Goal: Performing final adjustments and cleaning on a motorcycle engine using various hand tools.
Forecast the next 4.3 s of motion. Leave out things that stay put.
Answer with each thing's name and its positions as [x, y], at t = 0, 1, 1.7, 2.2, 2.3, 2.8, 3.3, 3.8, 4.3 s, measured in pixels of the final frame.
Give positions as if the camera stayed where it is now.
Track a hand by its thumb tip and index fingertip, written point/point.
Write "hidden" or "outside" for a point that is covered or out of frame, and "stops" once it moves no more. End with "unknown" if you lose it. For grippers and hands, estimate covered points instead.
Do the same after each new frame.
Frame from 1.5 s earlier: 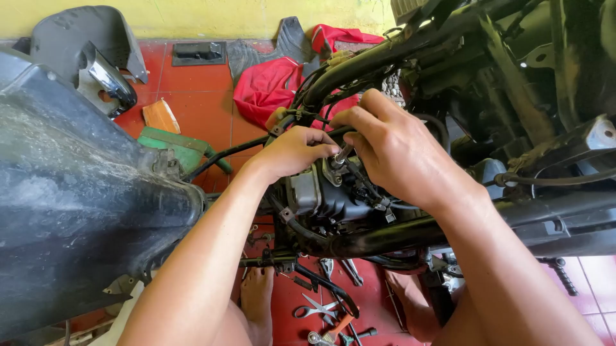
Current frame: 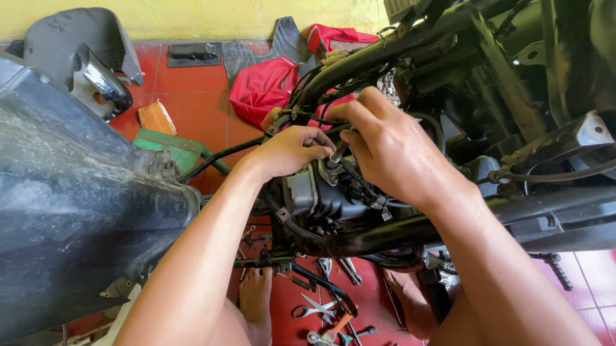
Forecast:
metal socket wrench: [340, 152] [352, 143] [377, 124] [374, 126] [372, 127] [373, 130] [370, 142] [368, 142] [362, 140]
small metal bolt: hidden [332, 163] [307, 143] hidden hidden hidden hidden hidden hidden
left hand: [330, 150]/[333, 154] [335, 154]/[330, 153] [313, 127]/[316, 138] [334, 165]/[334, 163] [339, 166]/[331, 162] [338, 158]/[325, 163] [333, 167]/[324, 163] [334, 168]/[333, 161] [334, 167]/[330, 163]
right hand: [349, 132]/[332, 112] [366, 106]/[357, 94] [401, 76]/[402, 72] [392, 83]/[392, 80] [393, 83]/[393, 78] [395, 83]/[396, 82] [389, 97]/[390, 93] [386, 98]/[386, 93] [380, 98]/[381, 95]

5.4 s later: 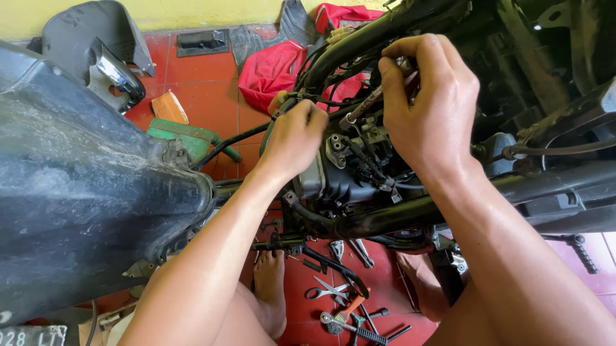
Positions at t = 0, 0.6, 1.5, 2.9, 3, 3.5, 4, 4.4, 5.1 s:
metal socket wrench: [367, 104] [398, 274] hidden [356, 299] stops
orange-handled brush: [350, 309] [350, 309] hidden hidden hidden [412, 201] [359, 82] [399, 55] [348, 119]
two-hole fuel hose connector: [337, 143] [337, 143] [337, 143] [337, 143] [337, 143] [337, 143] [333, 140] [370, 136] [321, 182]
left hand: [321, 111]/[323, 129] [319, 272]/[320, 285] [295, 281]/[296, 278] [290, 274]/[296, 270] [295, 292]/[297, 295] [285, 148]/[296, 137] [338, 154]/[333, 137] [362, 148]/[356, 125] [332, 227]/[313, 207]
right hand: [391, 60]/[389, 59] [436, 244]/[441, 213] [352, 297]/[346, 289] [382, 308]/[382, 307] [385, 319]/[383, 317] [413, 194]/[422, 174] [379, 76]/[374, 73] [424, 60]/[426, 56] [357, 125]/[348, 126]

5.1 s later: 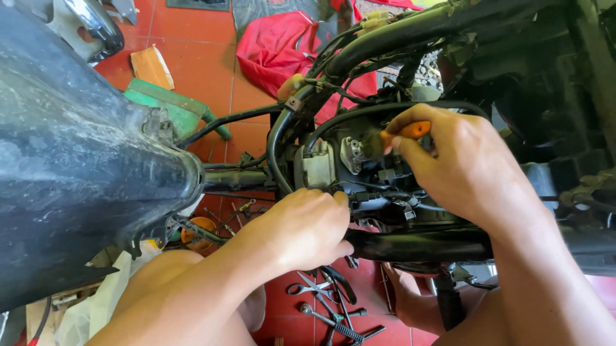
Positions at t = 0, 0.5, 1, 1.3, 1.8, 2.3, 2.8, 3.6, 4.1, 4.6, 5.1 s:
orange-handled brush: [399, 136] [397, 145] [407, 113] [412, 126] [392, 114] [359, 83] [359, 115] [401, 69] [375, 89] [351, 107] [321, 113]
left hand: [349, 248]/[328, 221] [350, 241]/[330, 211] [345, 208]/[327, 191] [343, 155]/[331, 158] [351, 146]/[341, 135] [328, 113]/[329, 111] [328, 121]/[317, 122] [329, 122]/[327, 110] [326, 120]/[320, 123] [315, 105]/[315, 119] [315, 99]/[326, 106]
right hand: [403, 141]/[388, 139] [393, 148]/[391, 148] [407, 122]/[405, 105] [406, 127]/[404, 123] [403, 126]/[400, 109] [355, 106]/[369, 97] [365, 123]/[371, 122] [390, 71]/[408, 76] [358, 108]/[367, 112] [344, 117]/[332, 112] [327, 120]/[327, 113]

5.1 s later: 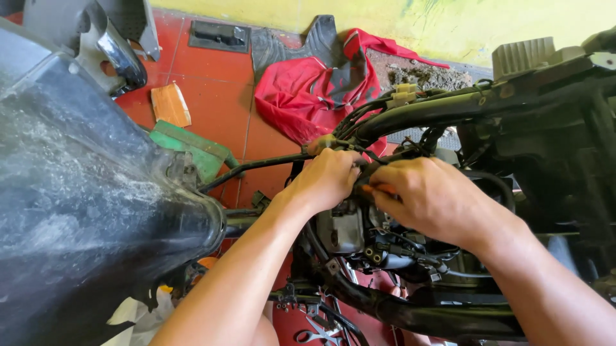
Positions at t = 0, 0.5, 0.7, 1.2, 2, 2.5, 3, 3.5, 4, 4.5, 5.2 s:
orange-handled brush: [367, 189] [381, 204] [386, 183] [423, 168] [427, 224] [422, 177] [414, 174] [407, 170] [400, 167] [386, 188] [384, 197]
two-hole fuel hose connector: [373, 256] [373, 256] [373, 256] [373, 256] [375, 277] [371, 256] stops
left hand: [355, 168]/[362, 172] [355, 165]/[354, 177] [355, 167]/[362, 167] [363, 174]/[361, 173] [367, 285]/[357, 264] [397, 230]/[388, 202] [396, 227]/[385, 204] [389, 228]/[388, 205] [397, 219]/[387, 210] [341, 164]/[344, 179] [343, 157]/[346, 171]
right hand: [373, 197]/[372, 189] [369, 216]/[369, 219] [376, 185]/[373, 186] [415, 172]/[425, 178] [423, 232]/[420, 236] [399, 191]/[419, 198] [394, 185]/[401, 192] [396, 181]/[410, 189] [385, 185]/[405, 187] [378, 204]/[366, 210] [375, 202]/[376, 218]

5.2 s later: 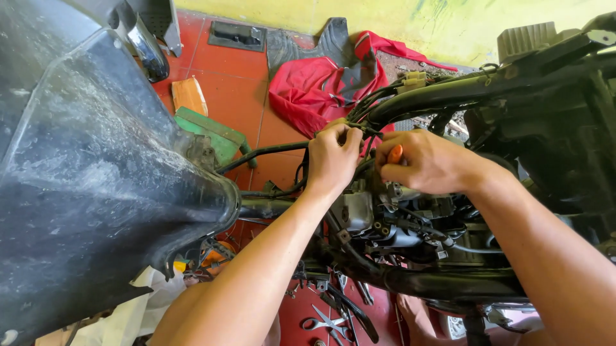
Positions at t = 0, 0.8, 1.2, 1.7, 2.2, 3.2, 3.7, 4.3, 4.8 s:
orange-handled brush: [394, 161] [419, 150] [413, 154] [423, 163] [431, 168] [409, 150] [418, 108] [429, 104] [380, 147]
left hand: [355, 131]/[358, 146] [354, 135]/[361, 149] [354, 139]/[360, 153] [356, 139]/[362, 152] [358, 138]/[349, 158] [357, 141]/[363, 154] [367, 167]/[371, 158] [359, 174]/[355, 174] [319, 158]/[317, 159]
right hand: [386, 166]/[386, 182] [399, 147]/[418, 167] [398, 147]/[421, 165] [406, 162]/[428, 183] [433, 178]/[416, 190] [403, 161]/[399, 162] [414, 127]/[430, 127] [424, 117]/[438, 116] [368, 157]/[366, 166]

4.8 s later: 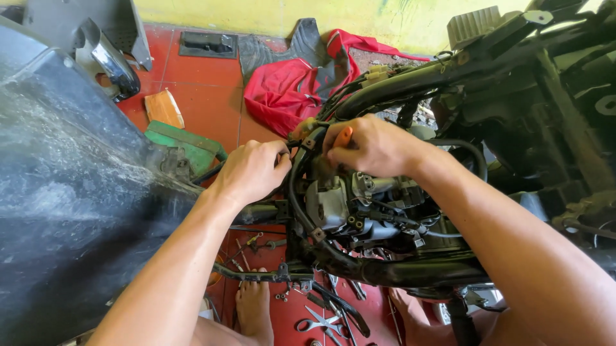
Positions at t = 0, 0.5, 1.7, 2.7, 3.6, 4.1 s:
orange-handled brush: [342, 142] [364, 125] [376, 139] [380, 133] [414, 128] [418, 110]
left hand: [287, 158]/[287, 160] [330, 165]/[333, 163] [339, 149]/[335, 152] stops
right hand: [331, 153]/[331, 162] [354, 137]/[379, 142] [364, 148]/[378, 161] [370, 147]/[388, 162] [404, 125]/[416, 143] [414, 120]/[424, 134]

